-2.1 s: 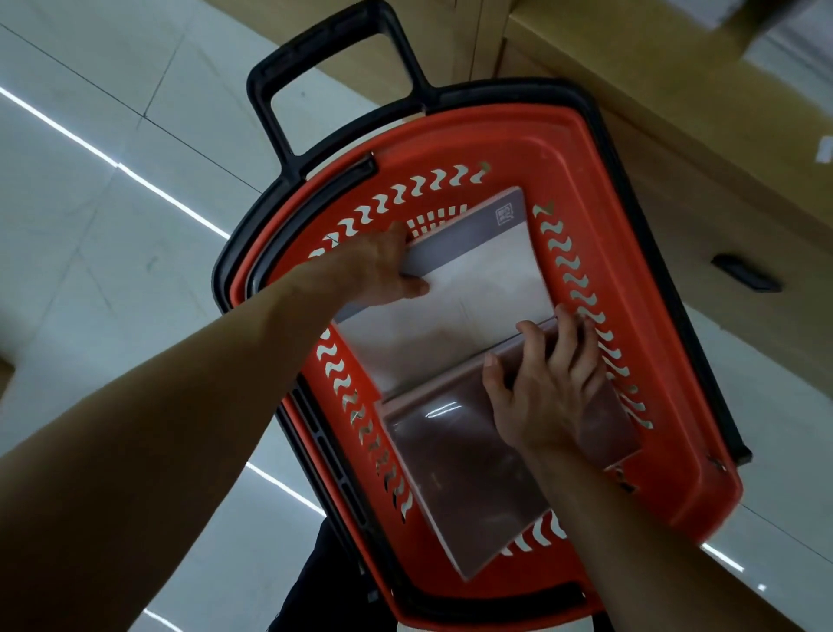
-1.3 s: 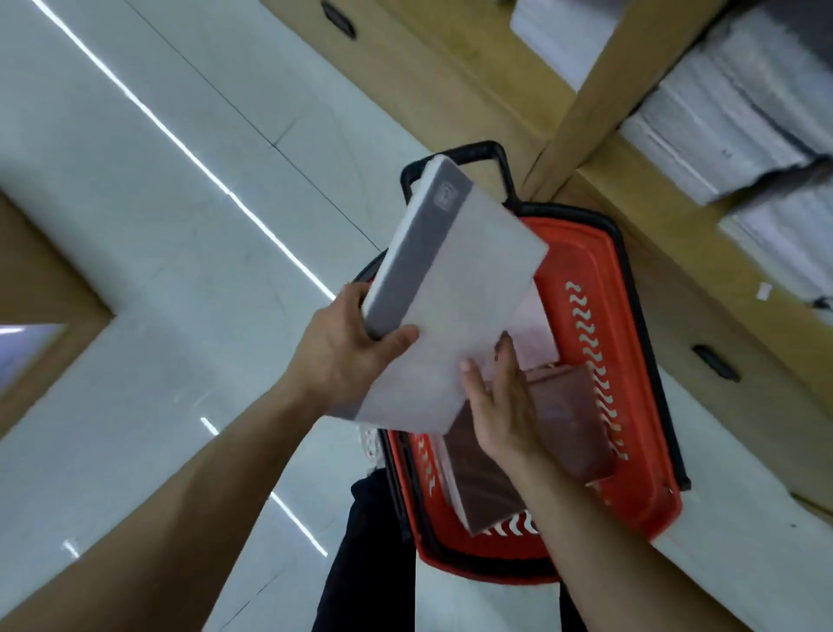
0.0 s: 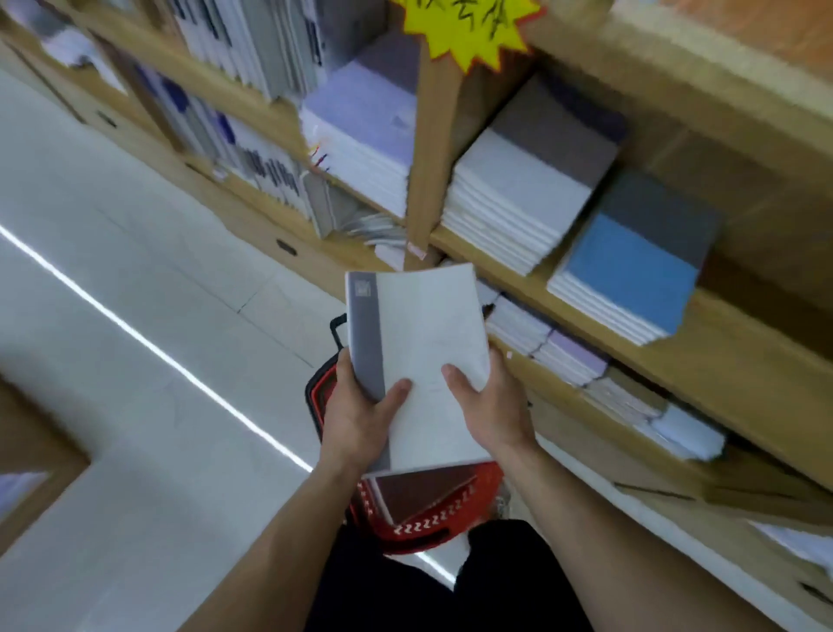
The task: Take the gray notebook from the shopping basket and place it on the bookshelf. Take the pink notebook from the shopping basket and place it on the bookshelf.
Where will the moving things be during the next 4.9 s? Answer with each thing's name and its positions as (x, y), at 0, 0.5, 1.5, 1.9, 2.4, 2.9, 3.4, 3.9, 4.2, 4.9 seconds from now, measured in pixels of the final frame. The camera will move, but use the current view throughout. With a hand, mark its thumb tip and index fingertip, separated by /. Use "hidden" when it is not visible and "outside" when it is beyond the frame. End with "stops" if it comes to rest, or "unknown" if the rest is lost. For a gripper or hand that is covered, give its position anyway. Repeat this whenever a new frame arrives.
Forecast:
gray notebook with dark spine: (419, 367) (615, 347) (665, 258) (664, 244) (670, 227) (670, 230) (670, 248) hidden hidden hidden
left hand: (409, 380)/(368, 348) (617, 357)/(579, 308) (650, 266)/(619, 247) (650, 260)/(617, 232) (647, 245)/(613, 236) (639, 248)/(612, 232) (408, 391)/(393, 367) (377, 408)/(364, 390) (389, 401)/(372, 379) (393, 398)/(378, 373)
right hand: (447, 364)/(470, 345) (677, 366)/(691, 365) (704, 289)/(724, 280) (699, 278)/(725, 265) (699, 272)/(720, 266) (686, 280)/(713, 279) (464, 402)/(491, 391) (421, 419)/(444, 401) (425, 422)/(436, 414) (425, 421)/(436, 415)

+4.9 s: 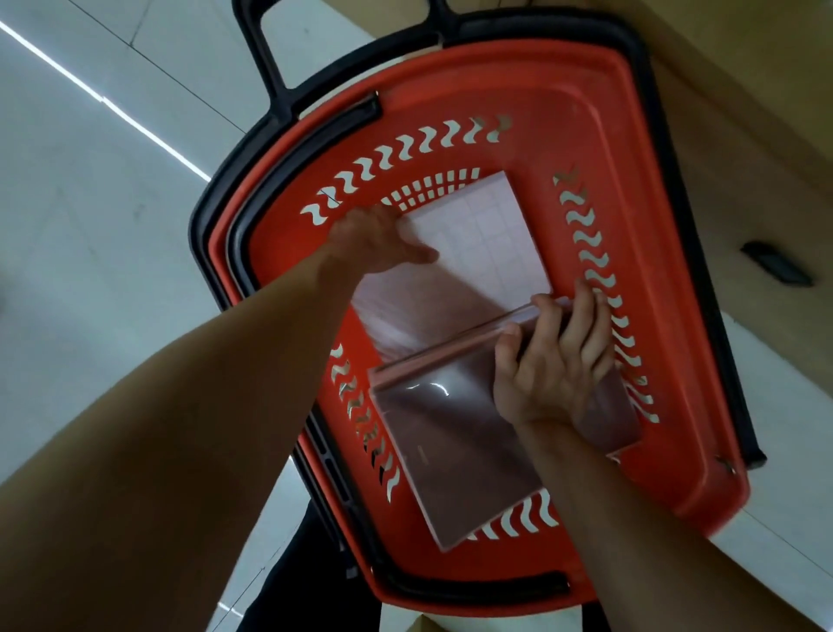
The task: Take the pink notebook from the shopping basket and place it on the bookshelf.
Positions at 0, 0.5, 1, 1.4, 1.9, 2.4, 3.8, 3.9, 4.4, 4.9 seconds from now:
pale pink grid notebook: (450, 267) (434, 247) (466, 331) (487, 372) (494, 377) (475, 360) (457, 324) (458, 325) (462, 328) (464, 330)
left hand: (439, 253)/(405, 192) (417, 257)/(405, 234) (472, 355)/(463, 303) (485, 400)/(473, 319) (490, 400)/(487, 350) (467, 391)/(458, 335) (459, 348)/(462, 299) (458, 348)/(460, 296) (453, 346)/(458, 297) (453, 344)/(458, 308)
right hand: (519, 323)/(544, 303) (511, 327)/(548, 294) (572, 491)/(596, 467) (533, 456)/(572, 459) (521, 459)/(565, 478) (501, 463)/(564, 481) (478, 394)/(521, 418) (474, 390)/(514, 412) (484, 380)/(516, 402) (495, 376)/(532, 394)

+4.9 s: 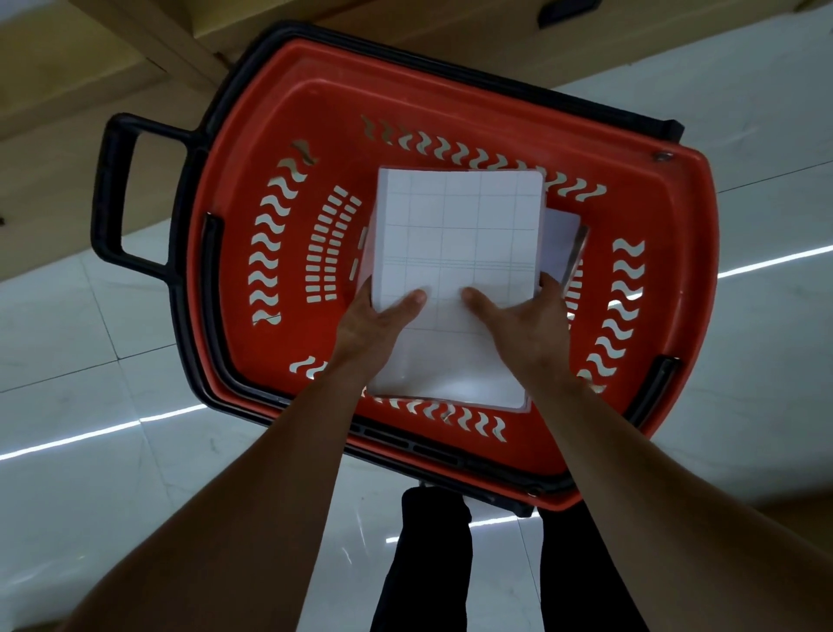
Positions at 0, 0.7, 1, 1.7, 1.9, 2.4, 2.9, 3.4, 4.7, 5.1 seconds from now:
pale pink grid notebook: (456, 287) (646, 357) hidden hidden hidden hidden hidden hidden hidden hidden
left hand: (423, 296)/(401, 273) (492, 405)/(359, 264) unknown
right hand: (461, 282)/(520, 268) (802, 369)/outside unknown

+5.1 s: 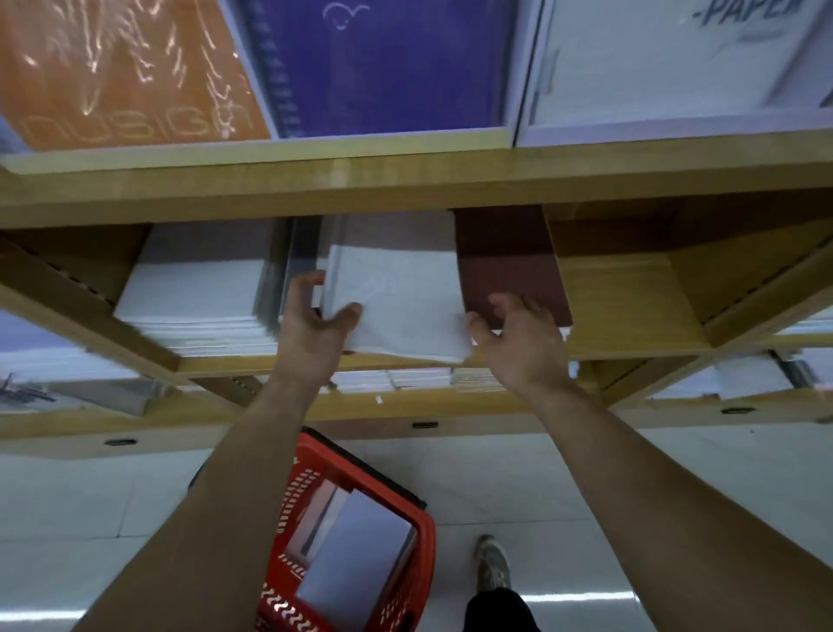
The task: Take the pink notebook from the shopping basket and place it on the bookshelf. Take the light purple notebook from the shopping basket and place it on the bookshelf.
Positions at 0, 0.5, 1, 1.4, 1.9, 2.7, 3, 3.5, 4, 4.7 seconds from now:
pale pink grid notebook: (394, 280) (341, 274) (340, 265) stops
light purple notebook stack: (354, 558) (354, 558) (354, 558) (354, 558) (354, 558) (367, 554) (370, 555) (353, 540) (361, 544) (359, 551)
left hand: (358, 304)/(333, 278) (304, 288)/(272, 271) (305, 284)/(277, 260) (307, 283)/(273, 258) (280, 451)/(276, 423) (334, 557)/(324, 542) (335, 561)/(328, 544) (328, 546)/(315, 522) (334, 552)/(323, 526) (332, 554)/(328, 528)
right hand: (470, 312)/(490, 297) (390, 305)/(406, 269) (368, 282)/(402, 243) (366, 281)/(398, 243) (354, 435)/(395, 400) (361, 570)/(386, 568) (359, 561)/(394, 562) (337, 560)/(381, 548) (347, 560)/(381, 548) (354, 559)/(383, 548)

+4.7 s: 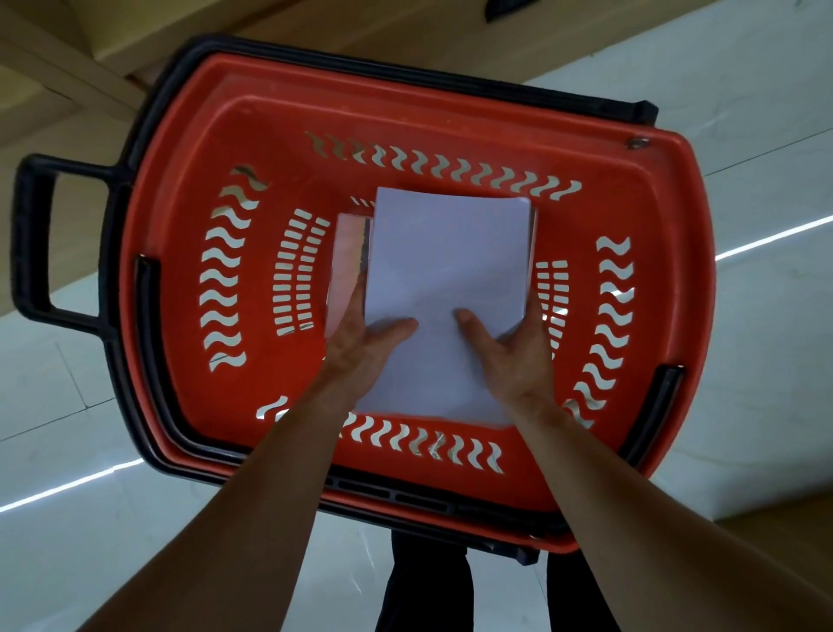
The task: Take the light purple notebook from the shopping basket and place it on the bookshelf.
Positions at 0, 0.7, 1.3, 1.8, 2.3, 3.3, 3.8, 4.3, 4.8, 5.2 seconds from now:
light purple notebook stack: (445, 305) (476, 346) hidden hidden hidden hidden hidden hidden hidden hidden
left hand: (415, 318)/(386, 279) (396, 417)/(277, 279) unknown
right hand: (462, 311)/(508, 278) (562, 367)/(647, 250) unknown

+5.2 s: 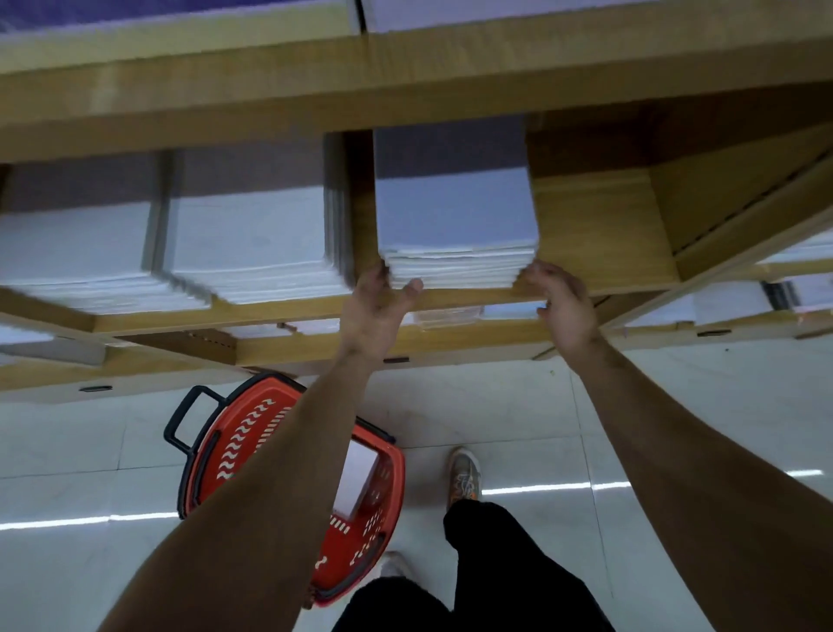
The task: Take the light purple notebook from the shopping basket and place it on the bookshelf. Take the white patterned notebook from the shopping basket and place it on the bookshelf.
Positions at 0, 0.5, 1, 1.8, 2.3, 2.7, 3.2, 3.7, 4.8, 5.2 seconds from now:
white notebook with pink patterned band: (355, 478) (355, 478) (355, 478) (355, 478) (355, 478) (355, 478) (355, 478) (355, 478) (338, 456) (335, 458)
left hand: (422, 280)/(397, 274) (404, 266)/(387, 266) (417, 273)/(391, 248) (424, 277)/(394, 258) (426, 267)/(401, 262) (407, 243)/(384, 222) (409, 264)/(405, 247) (287, 516)/(278, 501) (319, 473)/(300, 495) (321, 483)/(306, 499)
right hand: (524, 267)/(519, 265) (498, 263)/(501, 270) (494, 275)/(503, 270) (498, 276)/(520, 259) (501, 264)/(517, 260) (533, 232)/(554, 215) (505, 259)/(519, 249) (354, 500)/(375, 469) (335, 457)/(346, 430) (336, 469)/(345, 433)

